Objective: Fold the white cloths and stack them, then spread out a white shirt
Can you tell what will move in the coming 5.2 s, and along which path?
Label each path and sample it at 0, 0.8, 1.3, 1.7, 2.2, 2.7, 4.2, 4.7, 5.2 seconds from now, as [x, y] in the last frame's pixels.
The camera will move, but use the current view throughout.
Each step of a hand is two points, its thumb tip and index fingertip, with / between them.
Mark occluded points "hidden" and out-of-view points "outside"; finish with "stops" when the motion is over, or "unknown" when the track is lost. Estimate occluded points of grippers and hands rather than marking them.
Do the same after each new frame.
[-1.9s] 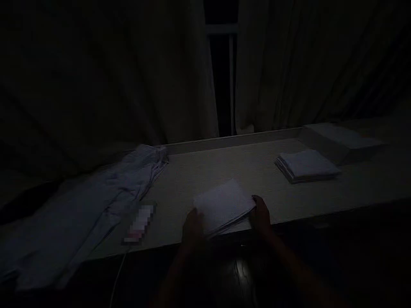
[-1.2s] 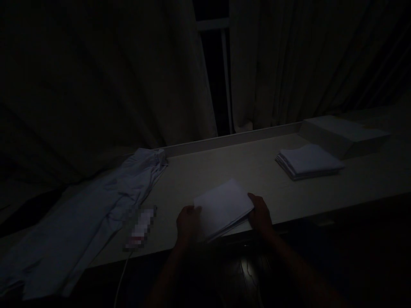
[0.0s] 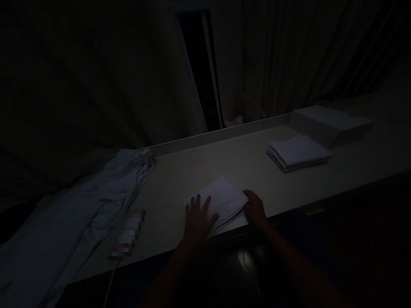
right hand: [248, 204]/[243, 193] [229, 180]/[231, 184] [227, 173]/[235, 181] [226, 179]/[231, 182] [226, 181]/[231, 181] [228, 182]/[232, 176] [238, 209]/[243, 197] [241, 211]/[243, 200] [217, 201]/[222, 186]

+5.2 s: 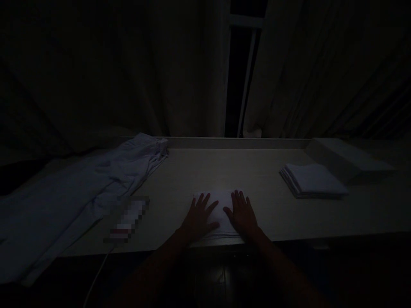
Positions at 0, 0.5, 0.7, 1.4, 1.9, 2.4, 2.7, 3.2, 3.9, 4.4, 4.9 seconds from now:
folded white cloth: [218, 213] [216, 215] [216, 215] [219, 215] [228, 214] [226, 214] [227, 215] [228, 215] [229, 215] [228, 219] [225, 232]
left hand: [218, 226]/[218, 203] [198, 192]/[194, 193] [198, 193]/[195, 194] [223, 211]/[214, 195] [225, 215]/[216, 197] [226, 216]/[217, 197] unknown

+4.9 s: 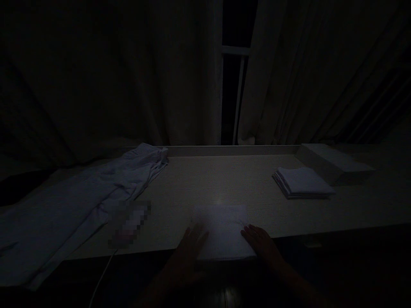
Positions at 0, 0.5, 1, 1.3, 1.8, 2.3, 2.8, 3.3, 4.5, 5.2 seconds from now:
folded white cloth: [222, 231] [224, 229] [224, 210] [224, 208] [221, 208] [220, 205] [219, 206] [222, 206] [224, 204] [225, 205]
left hand: [206, 264]/[208, 233] [189, 239]/[196, 228] [204, 195]/[201, 198] [205, 196]/[202, 191] [217, 216]/[213, 201] [216, 211]/[212, 197] [205, 219]/[204, 205] stops
right hand: [256, 243]/[243, 233] [256, 239]/[248, 226] [242, 193]/[244, 199] [242, 192]/[245, 188] [222, 205]/[228, 192] [220, 202]/[226, 190] [218, 203]/[224, 192] [212, 206]/[214, 195] [251, 218]/[254, 218] [254, 219]/[255, 219]

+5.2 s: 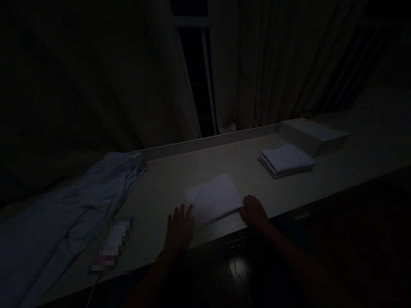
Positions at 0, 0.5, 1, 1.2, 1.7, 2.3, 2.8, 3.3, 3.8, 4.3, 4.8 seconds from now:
folded white cloth: [213, 199] [211, 200] [213, 198] [211, 198] [210, 198] [210, 200] [209, 202] [206, 206] [207, 208] [208, 205] [212, 202]
left hand: [191, 219]/[192, 205] [187, 221]/[190, 209] [217, 200]/[212, 188] [210, 204]/[205, 192] [210, 204]/[205, 193] [211, 205]/[205, 193] [219, 206]/[213, 192] [220, 209]/[212, 194] [206, 204]/[194, 197] stops
right hand: [244, 206]/[244, 206] [243, 207]/[237, 201] [243, 205]/[241, 196] [241, 206]/[242, 203] [241, 204]/[240, 203] [225, 191]/[228, 180] [215, 197]/[219, 184] [214, 188]/[217, 180] [211, 193]/[215, 182] [212, 192]/[215, 182] [247, 203]/[244, 197]

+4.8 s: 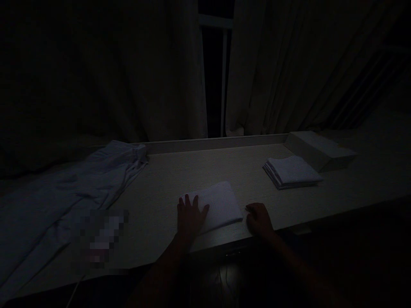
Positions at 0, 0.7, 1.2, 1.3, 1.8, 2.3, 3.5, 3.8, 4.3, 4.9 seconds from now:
right hand: [250, 213]/[246, 206] [243, 219]/[240, 215] [246, 218]/[242, 212] [245, 220]/[242, 210] [238, 218]/[237, 209] [242, 216]/[237, 208] [239, 218]/[233, 206] [232, 195]/[232, 188] [212, 206]/[214, 191] [212, 206]/[214, 191]

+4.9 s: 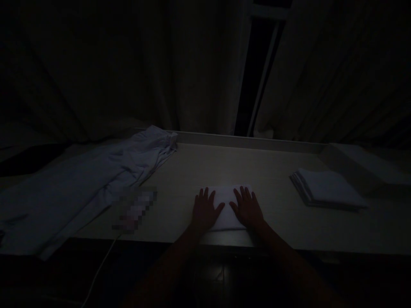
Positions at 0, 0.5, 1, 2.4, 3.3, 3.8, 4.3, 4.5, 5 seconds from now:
left hand: [223, 205]/[214, 192] [193, 205]/[194, 201] [207, 219]/[197, 211] [204, 211]/[197, 206] [197, 220]/[198, 212] [198, 225]/[203, 222] [197, 225]/[203, 220] [198, 226]/[205, 217] [199, 225]/[204, 211]

